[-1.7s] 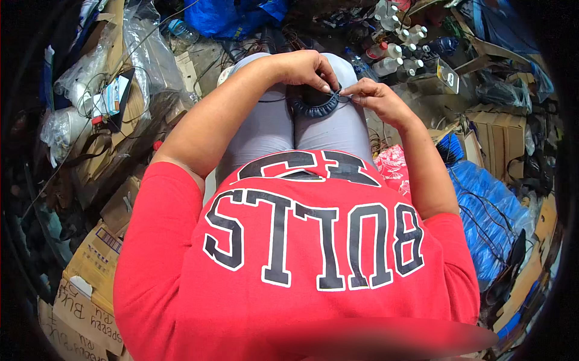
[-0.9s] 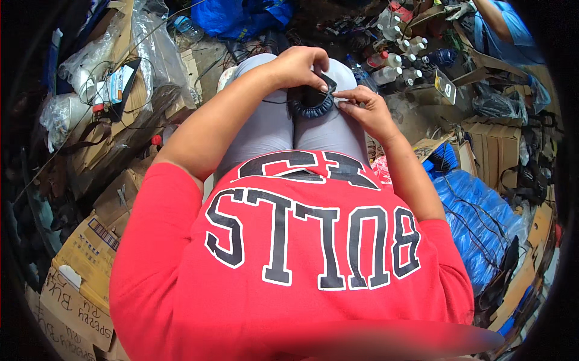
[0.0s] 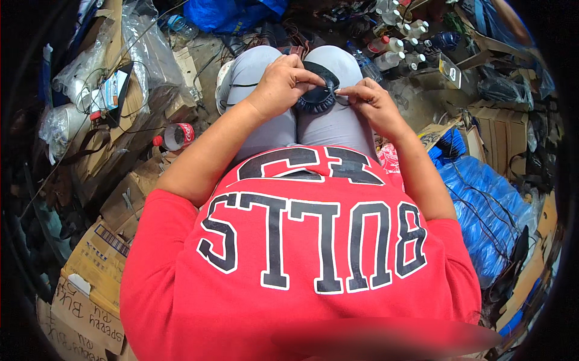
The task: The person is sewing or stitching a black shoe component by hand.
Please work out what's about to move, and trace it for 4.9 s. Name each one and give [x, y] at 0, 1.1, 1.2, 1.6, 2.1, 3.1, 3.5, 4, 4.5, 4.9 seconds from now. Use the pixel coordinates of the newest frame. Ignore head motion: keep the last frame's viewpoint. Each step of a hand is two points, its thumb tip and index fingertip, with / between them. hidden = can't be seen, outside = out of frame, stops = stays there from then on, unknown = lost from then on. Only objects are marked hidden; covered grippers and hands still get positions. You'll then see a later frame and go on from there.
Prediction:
black and brown leather shoe upper: [317, 90] [315, 95] [317, 95] [320, 87] [314, 89] [307, 93] [305, 84] [305, 84] [305, 84] [310, 96]
black thread with needles: [337, 94] [333, 92] [333, 91] [332, 89] [334, 87] [315, 82] [346, 91] [329, 93] [328, 78] [337, 90]
left hand: [311, 88]/[320, 83] [317, 87]/[325, 85] [313, 90]/[324, 86] [315, 93]/[318, 84] [307, 86]/[306, 83] [301, 88]/[304, 85] [182, 69]/[181, 72] [224, 88]/[223, 87] unknown
right hand: [355, 104]/[339, 94] [350, 99]/[335, 91] [348, 101]/[336, 92] [341, 97]/[335, 87] [347, 91]/[350, 90] [336, 95]/[332, 92] [394, 84]/[390, 83] [374, 102]/[364, 97] [480, 150]/[480, 145] [354, 83]/[349, 76]

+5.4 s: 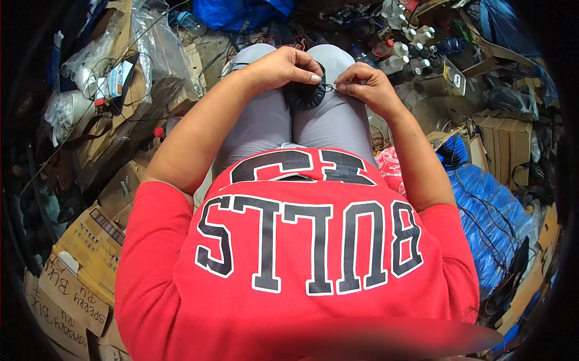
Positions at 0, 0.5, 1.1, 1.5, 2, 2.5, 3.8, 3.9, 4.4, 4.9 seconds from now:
black and brown leather shoe upper: [305, 92] [308, 93] [307, 95] [306, 84] [306, 84] [306, 84] [309, 79] [308, 75] [316, 74] [308, 80]
black thread with needles: [329, 88] [328, 88] [323, 87] [336, 95] [341, 80] [344, 85] [228, 86] [228, 86] [228, 86] [346, 95]
left hand: [319, 82]/[320, 78] [317, 87]/[326, 83] [314, 86]/[322, 79] [296, 87]/[296, 76] [235, 23]/[263, 33] [213, 27]/[211, 46] [296, 105]/[301, 87] [294, 101]/[296, 83] [297, 103]/[301, 87] [302, 116]/[305, 99]
right hand: [339, 90]/[337, 84] [339, 96]/[335, 89] [340, 96]/[331, 93] [352, 79]/[342, 88] [395, 60]/[380, 62] [411, 78]/[404, 105] [328, 77]/[336, 63] [329, 81]/[340, 70] [340, 96]/[346, 101] [339, 74]/[349, 76]

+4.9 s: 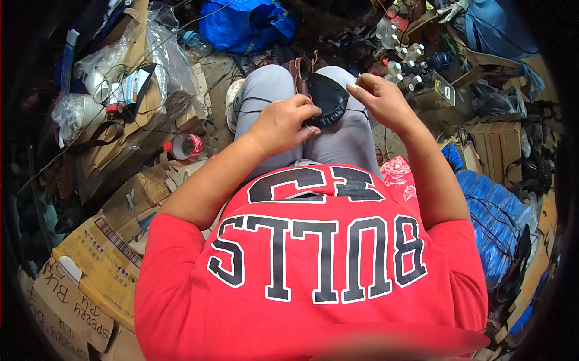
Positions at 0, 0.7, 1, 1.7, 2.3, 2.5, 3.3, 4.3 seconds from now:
black and brown leather shoe upper: [323, 96] [322, 106] [320, 111] [319, 110] [319, 111] [324, 104] [325, 103] [327, 109]
black thread with needles: [355, 110] [351, 114] [347, 113] [342, 108] [339, 106] [336, 106] [337, 110] [340, 110]
left hand: [315, 131]/[317, 114] [327, 89]/[331, 85] [336, 101]/[336, 98] [335, 103]/[341, 102] [330, 106]/[339, 101] [316, 90]/[327, 84] [311, 105]/[321, 102] [330, 102]/[322, 101]
right hand: [348, 91]/[356, 93] [371, 120]/[365, 113] [358, 113]/[352, 108] [352, 111]/[348, 106] [344, 114]/[343, 107] [350, 118]/[346, 110] [358, 117]/[345, 110] [352, 118]/[343, 108]

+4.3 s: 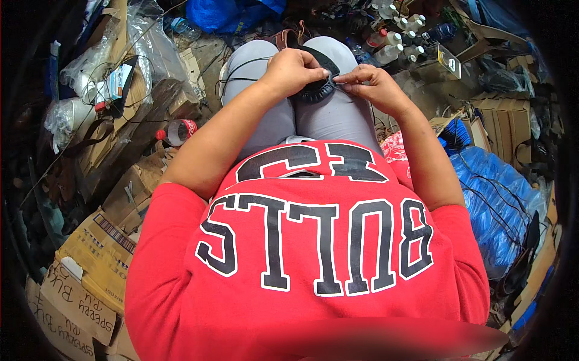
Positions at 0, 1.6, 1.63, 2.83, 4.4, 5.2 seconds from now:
black and brown leather shoe upper: [317, 81] [316, 75] [316, 75] [318, 81] [310, 67] [314, 83]
black thread with needles: [333, 82] [328, 82] [328, 82] [347, 78] [336, 72] [332, 76]
left hand: [321, 74]/[313, 74] [319, 81]/[319, 75] [316, 78]/[316, 72] [311, 80]/[314, 76] unknown
right hand: [347, 90]/[336, 79] [334, 82]/[335, 80] [334, 82]/[336, 81] [368, 66]/[372, 63] [484, 131]/[485, 126] [343, 79]/[337, 73]

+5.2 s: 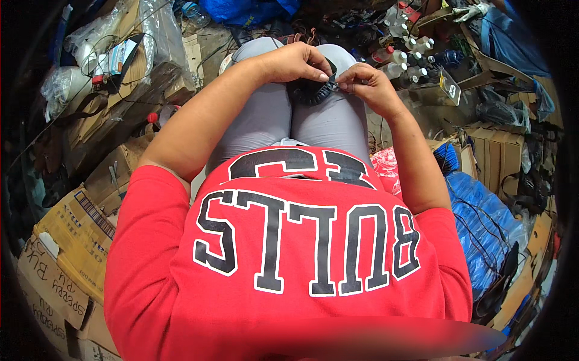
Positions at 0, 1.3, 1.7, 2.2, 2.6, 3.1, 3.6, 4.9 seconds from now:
black and brown leather shoe upper: [312, 88] [307, 76] [307, 76] [307, 76] [306, 77] [307, 83] [318, 48] [315, 67]
black thread with needles: [333, 85] [328, 82] [331, 85] [316, 83] [309, 84] [295, 86] [266, 76] [253, 63]
left hand: [325, 83]/[328, 78] [216, 54]/[213, 61] [188, 11]/[188, 37] [112, 42]/[110, 37] unknown
right hand: [342, 89]/[338, 82] [503, 123]/[493, 96] [419, 132]/[425, 142] [442, 116]/[449, 110] [332, 75]/[331, 62] [326, 96]/[346, 95] [343, 80]/[352, 92] [337, 90]/[351, 99]

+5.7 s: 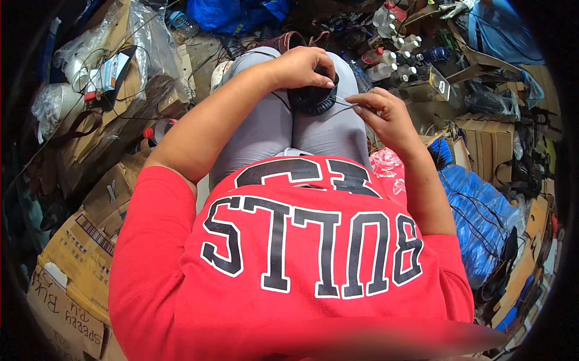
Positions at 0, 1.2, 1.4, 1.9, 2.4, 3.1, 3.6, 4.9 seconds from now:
black and brown leather shoe upper: [313, 95] [315, 95] [314, 94] [312, 95] [311, 81] [315, 84] [315, 82] [318, 89]
black thread with needles: [344, 103] [337, 95] [333, 92] [331, 92] [317, 98] [330, 94] stops
left hand: [329, 85]/[331, 77] [324, 93]/[334, 89] [322, 92]/[333, 88] [320, 90]/[330, 83] [214, 50]/[226, 43] [304, 87]/[315, 85] [306, 89]/[317, 87] [313, 91]/[315, 87]
right hand: [357, 109]/[351, 99] [349, 99]/[341, 95] [343, 101]/[337, 94] [339, 97]/[336, 90] [345, 113]/[335, 98] [355, 103]/[337, 94] [356, 102]/[336, 94] [339, 97]/[341, 98]

